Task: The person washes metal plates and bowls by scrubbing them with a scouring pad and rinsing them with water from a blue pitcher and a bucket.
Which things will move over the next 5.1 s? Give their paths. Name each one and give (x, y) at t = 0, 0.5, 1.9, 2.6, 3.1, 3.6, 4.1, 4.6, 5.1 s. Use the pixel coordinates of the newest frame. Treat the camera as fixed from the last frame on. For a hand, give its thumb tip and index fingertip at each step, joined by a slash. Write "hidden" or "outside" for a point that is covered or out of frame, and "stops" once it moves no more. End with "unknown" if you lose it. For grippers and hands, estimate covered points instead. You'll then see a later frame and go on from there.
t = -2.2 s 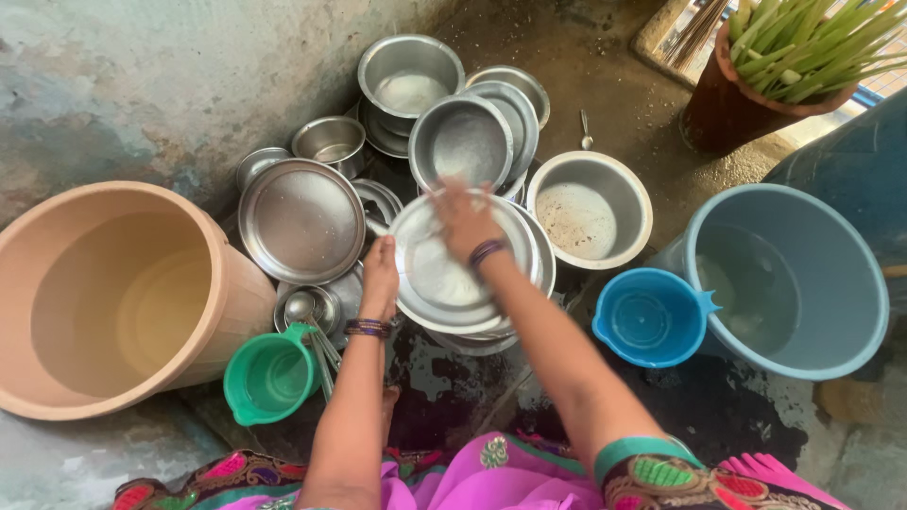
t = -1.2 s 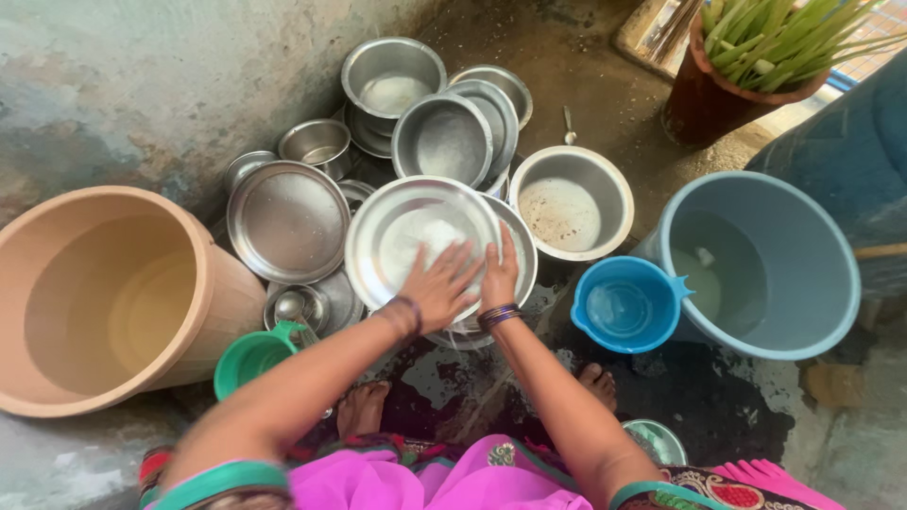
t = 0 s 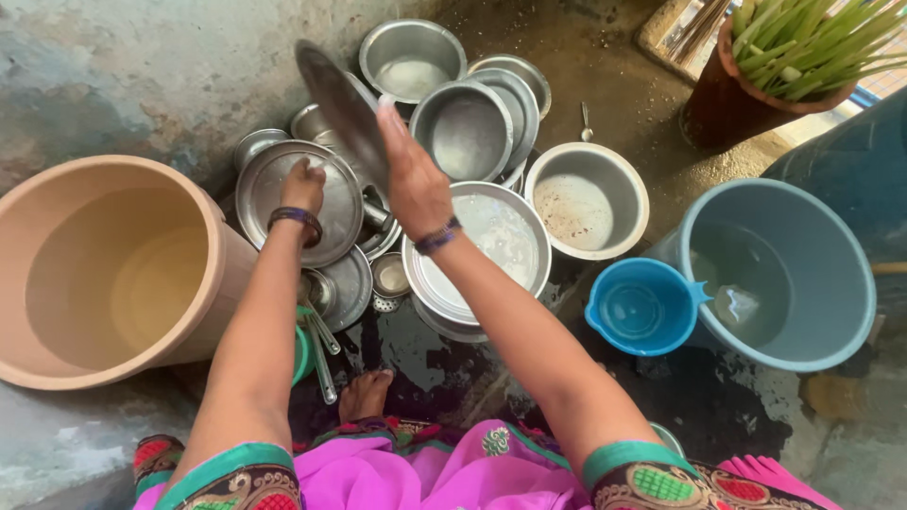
round steel plate: (344, 113) (469, 201) (471, 197) (482, 232) (473, 205) (472, 190) (471, 188) (472, 212) (466, 256)
left hand: (324, 169)/(309, 158) (469, 256)/(471, 244) (422, 143)/(427, 159) (470, 176)/(474, 179) (447, 158)/(449, 164) (436, 145)/(441, 145) (407, 149)/(419, 154) (420, 165)/(429, 165) (470, 224)/(464, 207)
right hand: (409, 156)/(404, 103) (529, 233)/(545, 202) (668, 252)/(661, 250) (559, 179)/(553, 165) (662, 275)/(660, 284) (633, 266)/(642, 253) (636, 244)/(623, 234) (548, 148)/(539, 154) (458, 203)/(490, 204)

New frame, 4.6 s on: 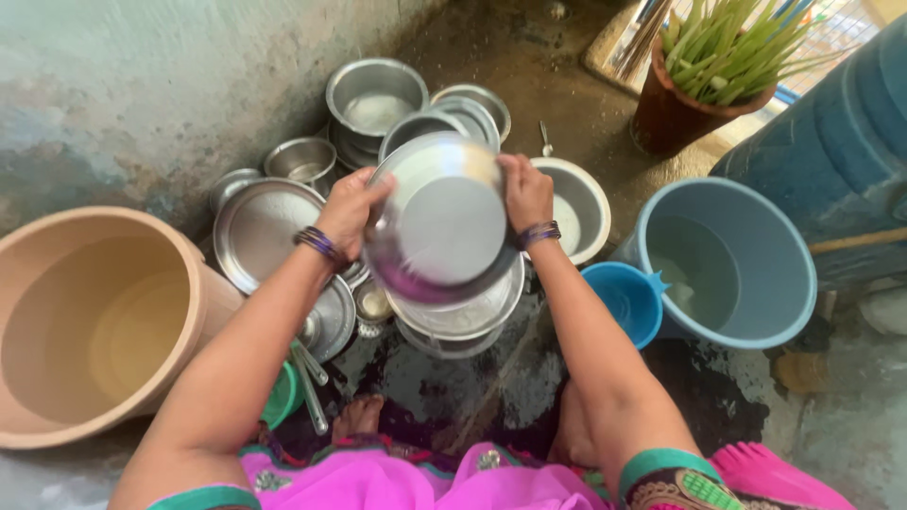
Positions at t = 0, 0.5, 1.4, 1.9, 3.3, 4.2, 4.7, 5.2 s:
round steel plate: (442, 218) (440, 256) (451, 227) (428, 214) (493, 234) (461, 216) (446, 252) (460, 224)
blue plastic pitcher: (621, 305) (621, 305) (586, 308) (584, 217) (617, 269) (601, 273) stops
left hand: (391, 179)/(399, 179) (440, 228)/(434, 212) (421, 183)/(424, 188) (402, 143)/(407, 161) (478, 316)/(480, 308) (449, 299)/(449, 295) (437, 275)/(437, 228) (443, 237)/(416, 187)
right hand: (504, 156)/(497, 162) (428, 209)/(457, 209) (603, 327)/(585, 312) (607, 243)/(586, 224) (577, 318)/(572, 311) (542, 231)/(561, 200) (503, 244)/(515, 222) (526, 225)/(538, 203)

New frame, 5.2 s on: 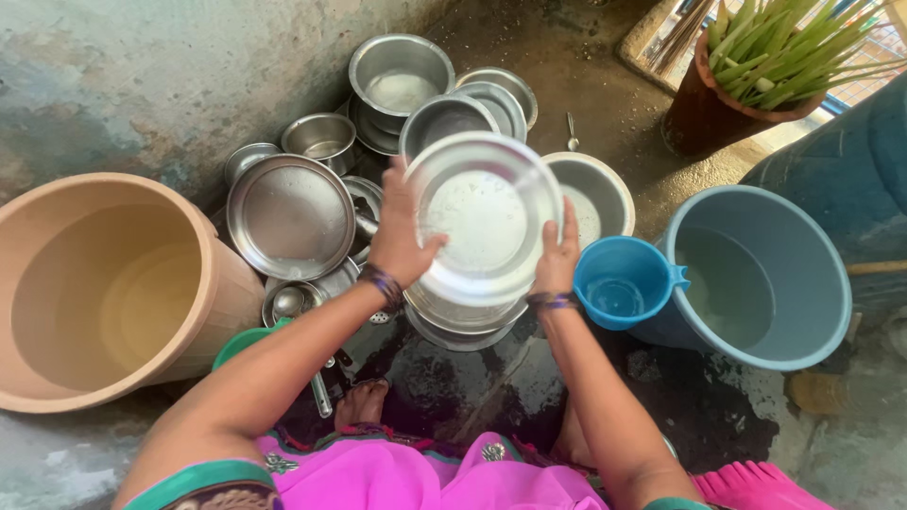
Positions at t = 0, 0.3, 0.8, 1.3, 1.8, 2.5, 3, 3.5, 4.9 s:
round steel plate: (479, 218) (487, 202) (486, 172) (491, 173) (476, 187) (473, 191) (505, 229) (483, 202) (468, 217)
left hand: (461, 232)/(436, 177) (444, 214)/(460, 218) (442, 205)/(466, 206) (416, 192)/(435, 191) (413, 195)/(445, 193) (410, 190)/(442, 192) (429, 207)/(460, 210) (425, 189)/(413, 183) (463, 282)/(459, 220)
right hand: (547, 224)/(562, 202) (517, 212)/(536, 172) (478, 248)/(461, 231) (493, 252)/(473, 237) (507, 255)/(492, 238) (506, 260)/(486, 240) (481, 276)/(473, 228) (541, 195)/(547, 168) (539, 223)/(549, 200)

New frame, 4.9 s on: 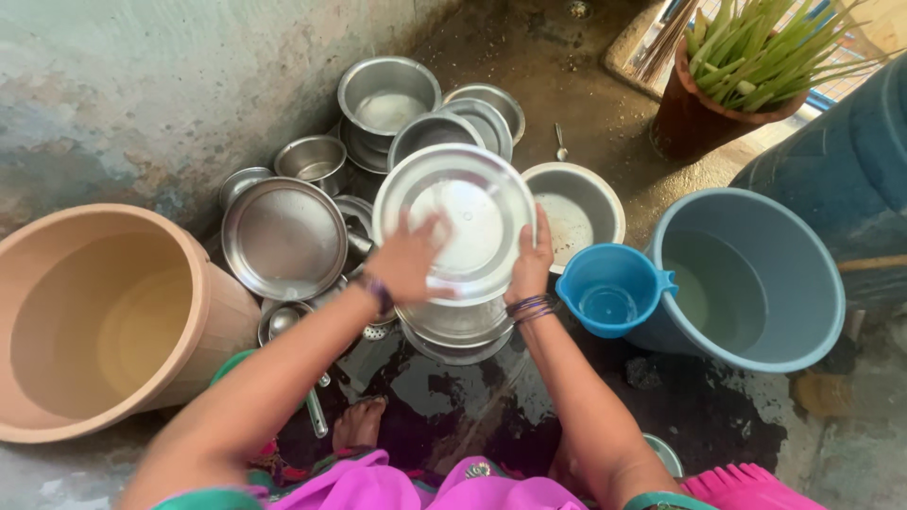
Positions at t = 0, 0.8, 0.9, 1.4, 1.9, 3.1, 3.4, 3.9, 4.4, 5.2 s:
round steel plate: (453, 224) (472, 220) (460, 209) (454, 262) (479, 244) (463, 283) (465, 290) (482, 211) (486, 228) (492, 215)
left hand: (451, 288)/(444, 227) (400, 169)/(411, 214) (388, 171)/(403, 214) (464, 250)/(463, 234) (477, 246)/(462, 243) (496, 269)/(485, 250) (494, 277)/(487, 263) (407, 175)/(410, 226) (455, 199)/(451, 239) (436, 201)/(446, 204)
right hand: (524, 226)/(533, 203) (456, 198)/(461, 157) (497, 182)/(515, 146) (509, 187)/(505, 191) (529, 174)/(527, 182) (479, 222)/(508, 214) (480, 220)/(499, 216) (467, 208)/(470, 160) (570, 165)/(555, 162) (595, 249)/(597, 232)

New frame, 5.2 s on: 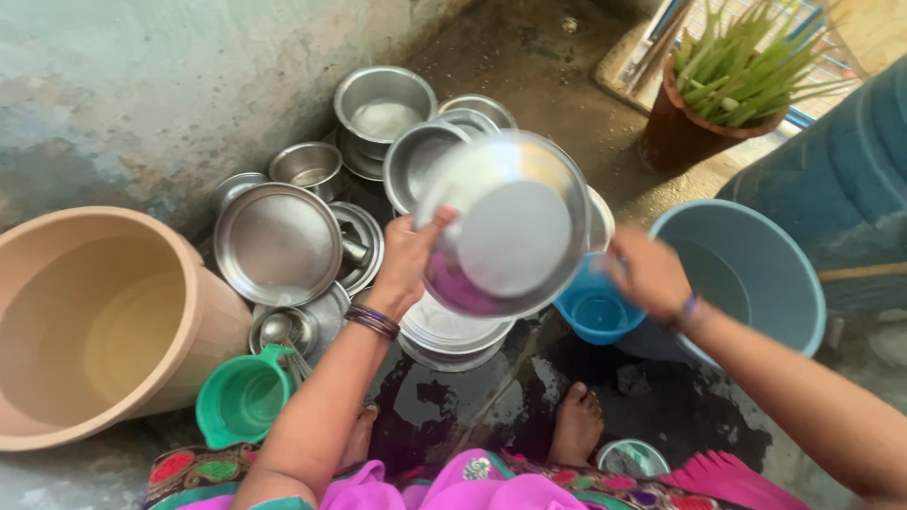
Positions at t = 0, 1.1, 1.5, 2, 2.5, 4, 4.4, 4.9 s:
round steel plate: (502, 224) (491, 224) (485, 222) (483, 223) (497, 233) (475, 222) (445, 229) (390, 279)
blue plastic pitcher: (601, 297) (712, 272) (731, 309) (720, 291) (625, 274) (619, 241) (609, 269) (608, 272)
left hand: (449, 208)/(457, 212) (394, 203)/(440, 200) (390, 201)/(438, 201) (387, 204)/(435, 203) (404, 209)/(448, 206) (455, 285)/(488, 271) (420, 293)/(457, 280) (452, 299)/(458, 248)
right hand: (598, 260)/(600, 245) (685, 295)/(682, 261) (697, 310)/(683, 306) (718, 289)/(712, 271) (623, 297)/(601, 281) (613, 272)/(623, 272) (565, 289)/(583, 241) (468, 260)/(481, 234)

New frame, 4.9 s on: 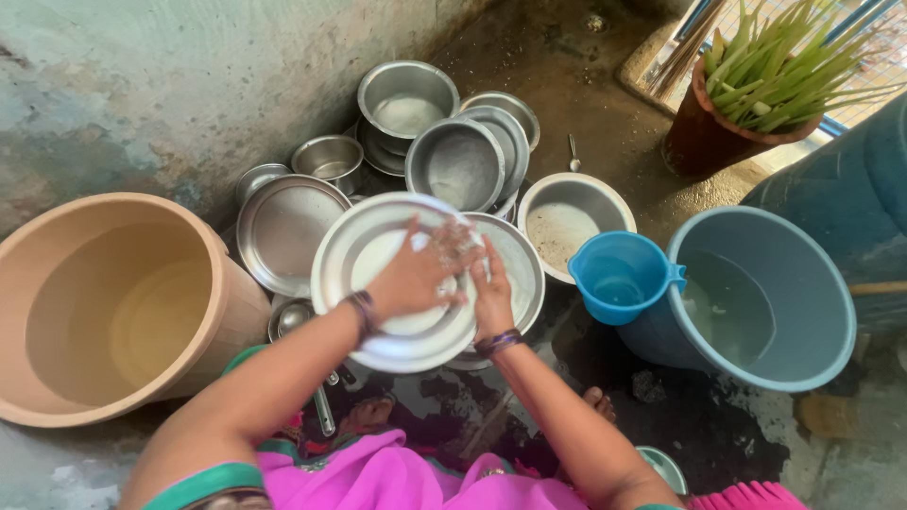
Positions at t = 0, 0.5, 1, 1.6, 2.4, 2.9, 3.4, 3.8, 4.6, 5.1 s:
round steel plate: (401, 280) (419, 269) (452, 248) (420, 262) (440, 221) (452, 206) (401, 278) (386, 293) (476, 267) (447, 257)
left hand: (463, 301)/(469, 250) (452, 254)/(452, 208) (454, 287)/(457, 240) (466, 292)/(474, 244) (420, 271)/(399, 240) (418, 252)/(419, 245) (453, 290)/(452, 250) (444, 253)/(453, 234) (463, 320)/(455, 314) (391, 196)/(407, 244)
right hand: (479, 262)/(492, 236) (488, 255)/(497, 233) (517, 247)/(527, 224) (501, 253)/(508, 231) (505, 244)/(520, 225) (510, 243)/(515, 231) (477, 262)/(488, 236) (465, 268)/(473, 242) (558, 238)/(553, 223) (511, 197)/(511, 176)

